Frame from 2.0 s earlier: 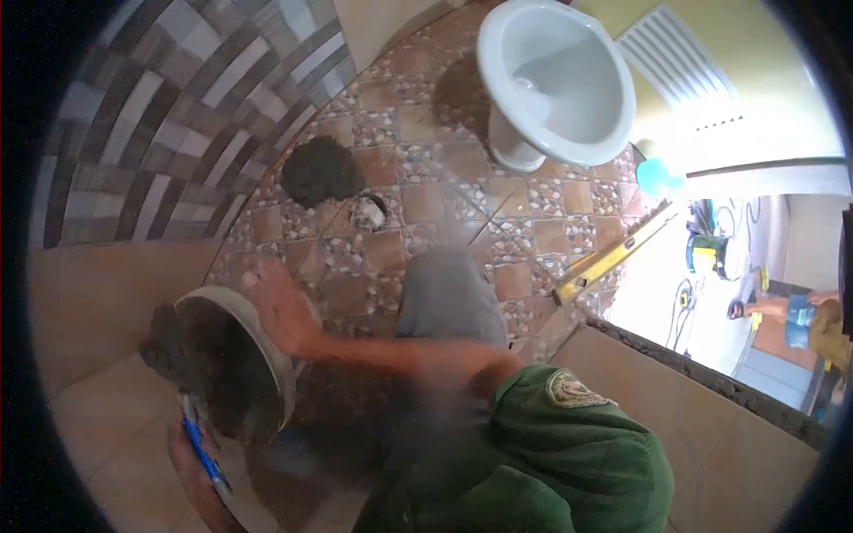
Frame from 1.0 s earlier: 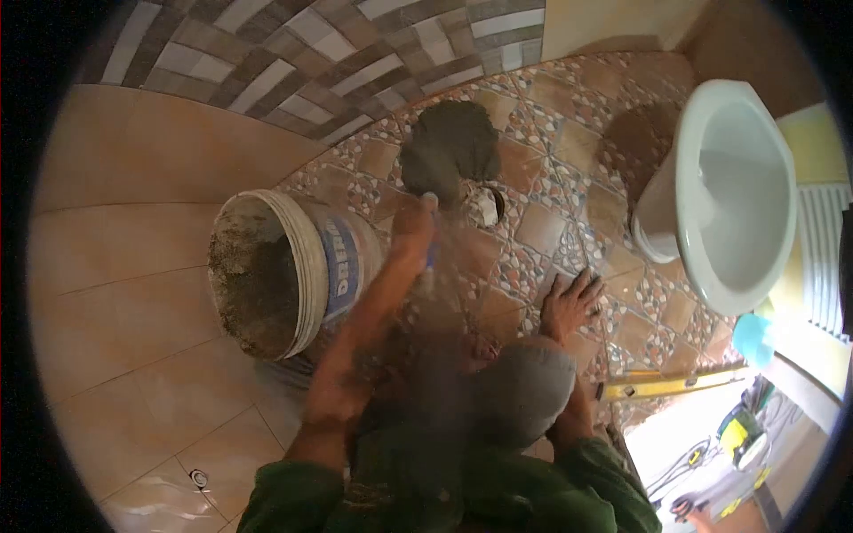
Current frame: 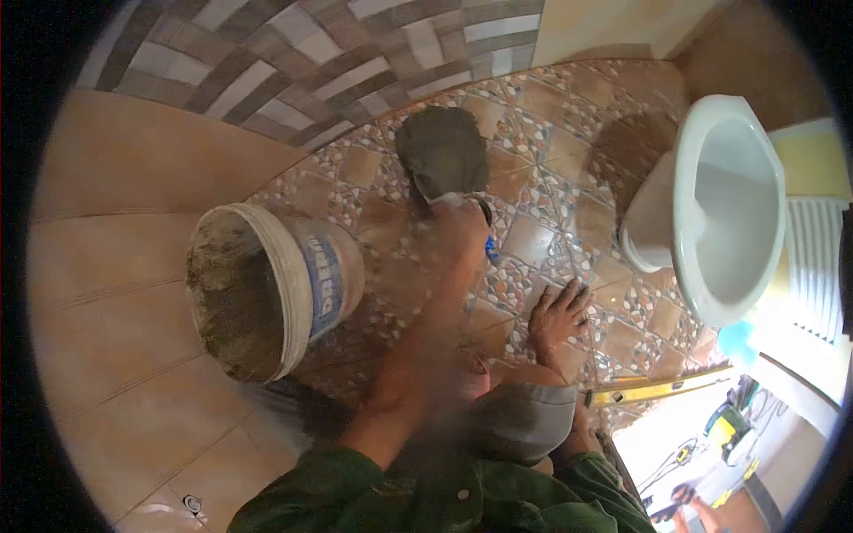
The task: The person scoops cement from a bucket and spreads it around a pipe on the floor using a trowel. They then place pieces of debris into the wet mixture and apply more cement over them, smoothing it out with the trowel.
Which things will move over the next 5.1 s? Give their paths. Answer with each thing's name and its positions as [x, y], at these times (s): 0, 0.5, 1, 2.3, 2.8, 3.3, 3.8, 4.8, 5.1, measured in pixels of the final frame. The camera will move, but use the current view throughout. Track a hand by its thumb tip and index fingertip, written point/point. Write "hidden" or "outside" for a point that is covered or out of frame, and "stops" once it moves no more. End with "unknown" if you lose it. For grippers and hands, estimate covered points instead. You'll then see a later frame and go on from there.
metal trowel with blue handle: [450, 203] [461, 196] [448, 185] [421, 182] [448, 187] [443, 192] [438, 199] [419, 201] [468, 195]
left hand: [467, 206]/[440, 206] [487, 214]/[462, 196] [458, 208]/[443, 188] [414, 206]/[411, 180] [454, 219]/[448, 194] [447, 222]/[438, 200] [452, 231]/[436, 198] [422, 228]/[404, 205] [465, 213]/[442, 200]

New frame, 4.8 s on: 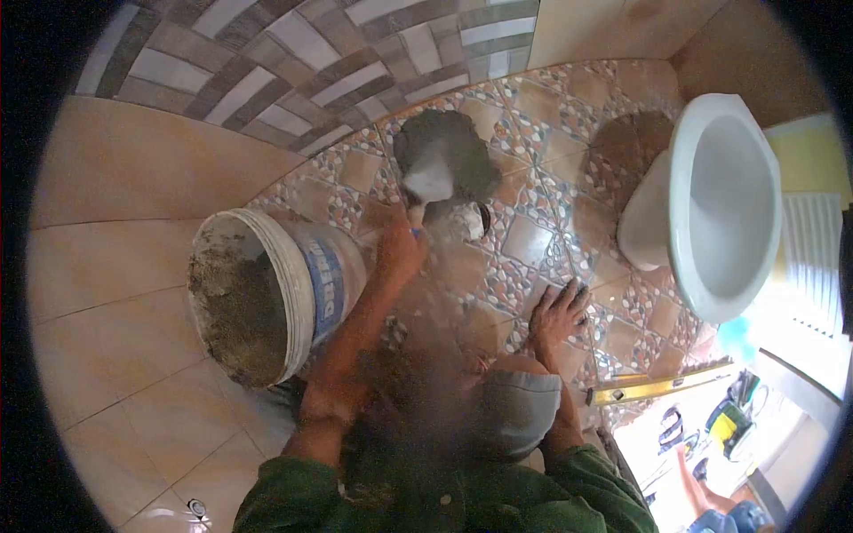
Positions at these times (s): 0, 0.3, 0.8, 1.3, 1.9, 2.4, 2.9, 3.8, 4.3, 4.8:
metal trowel with blue handle: [418, 204] [467, 198] [451, 191] [401, 180] [400, 144] [193, 316] [228, 302] [238, 277] [296, 292] [275, 328]
left hand: [421, 231]/[403, 208] [464, 215]/[442, 203] [442, 202]/[428, 185] [407, 197]/[393, 191] [395, 159]/[381, 148] [198, 340]/[205, 325] [226, 321]/[218, 308] [237, 293]/[237, 291] [304, 319]/[306, 312] [275, 332]/[277, 339]
right hand: [551, 290]/[576, 281] [552, 291]/[576, 282] [548, 294]/[570, 279] [553, 290]/[577, 282] [553, 289]/[577, 280] [541, 297]/[558, 285] [339, 183]/[382, 112] [271, 321]/[270, 263] [276, 323]/[288, 269] [273, 322]/[289, 269]

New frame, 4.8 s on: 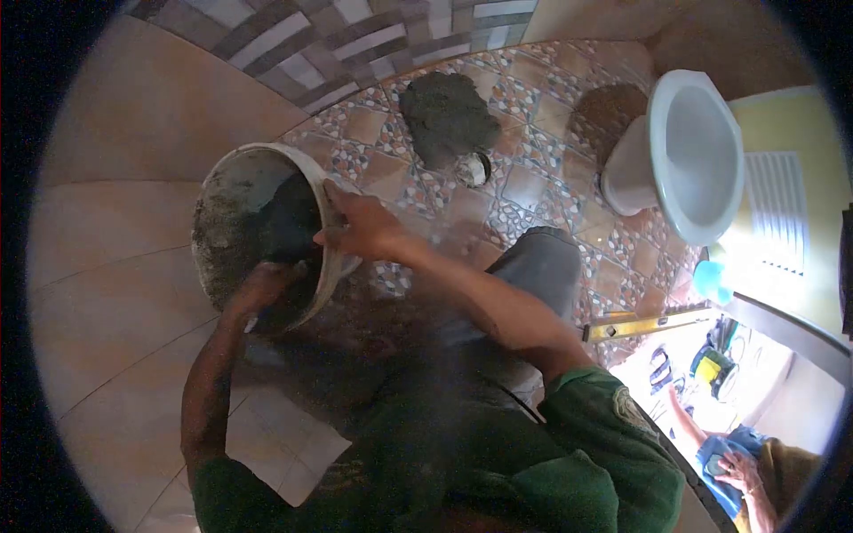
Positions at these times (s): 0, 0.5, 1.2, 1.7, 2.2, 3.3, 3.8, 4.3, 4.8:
metal trowel with blue handle: [296, 266] [240, 280] [322, 244] [435, 210] [462, 199] [424, 195] [468, 148] [456, 147] [439, 188]
left hand: [298, 268]/[296, 281] [235, 281]/[240, 300] [296, 255]/[308, 279] [441, 227]/[429, 231] [493, 199]/[460, 202] [429, 221]/[413, 204] [460, 158]/[460, 153] [437, 160]/[435, 157] [439, 213]/[431, 189]
right hand: [315, 240]/[328, 192] [445, 85]/[453, 58] [585, 180]/[578, 171] [559, 239]/[584, 234] [555, 235]/[580, 232] [556, 240]/[581, 237] stops

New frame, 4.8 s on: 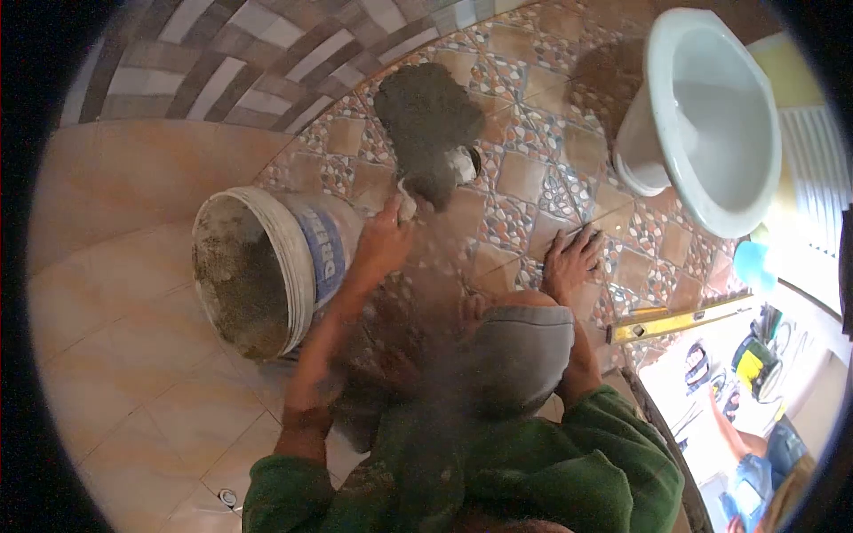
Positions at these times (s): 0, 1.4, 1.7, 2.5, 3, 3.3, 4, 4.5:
metal trowel with blue handle: [405, 200] [402, 256] [402, 235] [426, 208] [379, 157] [366, 124] [388, 148] [385, 184]
left hand: [407, 228]/[399, 202] [391, 277]/[391, 257] [399, 261]/[396, 240] [409, 224]/[429, 234] [372, 147]/[384, 168] [376, 140]/[364, 144] [397, 162]/[375, 144] [401, 196]/[373, 178]

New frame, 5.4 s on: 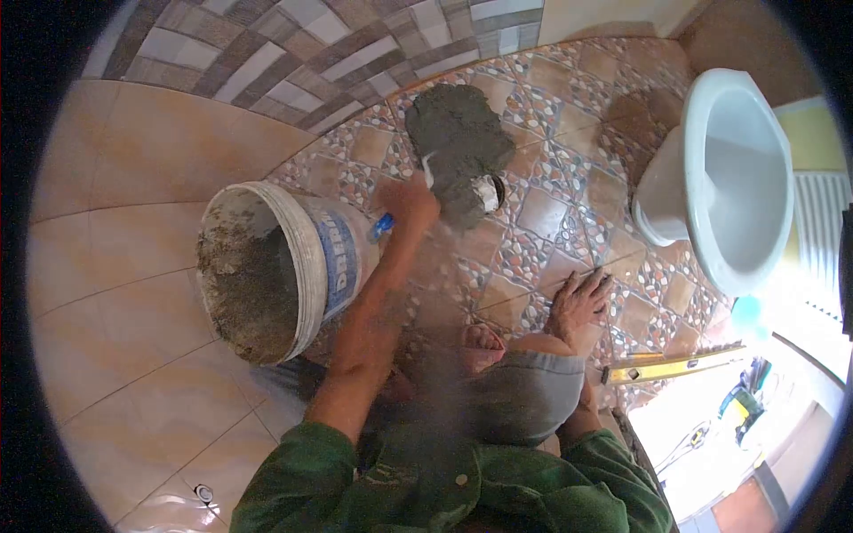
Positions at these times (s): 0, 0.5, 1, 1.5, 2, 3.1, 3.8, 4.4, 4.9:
metal trowel with blue handle: [426, 177] [428, 187] [443, 180] [464, 166] [196, 329] [276, 219] [289, 294] [269, 265] [325, 285]
left hand: [425, 199]/[414, 176] [441, 213]/[416, 193] [443, 199]/[423, 188] [470, 181]/[458, 178] [211, 334]/[213, 324] [280, 246]/[281, 241] [283, 302]/[279, 301] [271, 285]/[270, 282] [323, 291]/[320, 289]
right hand: [570, 280]/[596, 269] [576, 275]/[603, 271] [574, 279]/[597, 269] [580, 273]/[606, 267] [576, 278]/[600, 271] [492, 384]/[544, 353] [497, 376]/[548, 344] [769, 465]/[808, 439] unknown

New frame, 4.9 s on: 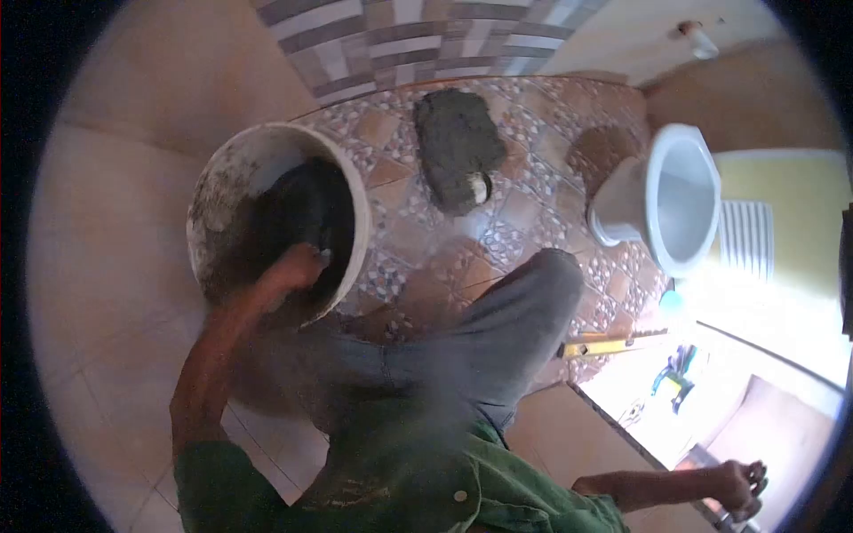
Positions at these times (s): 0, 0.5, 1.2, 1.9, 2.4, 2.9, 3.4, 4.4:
metal trowel with blue handle: [324, 255] [290, 254] [422, 239] [493, 206] [492, 195] [486, 175] [514, 135] [483, 170]
left hand: [322, 260]/[315, 260] [297, 256]/[290, 272] [408, 255]/[409, 264] [516, 220]/[509, 219] [497, 213]/[486, 201] [483, 189]/[475, 174] [513, 140]/[510, 138] [473, 177]/[474, 165]
right hand: [753, 504]/[758, 508] [753, 477]/[751, 485] [554, 310]/[573, 288] [571, 317]/[586, 297] [571, 317]/[584, 300] stops

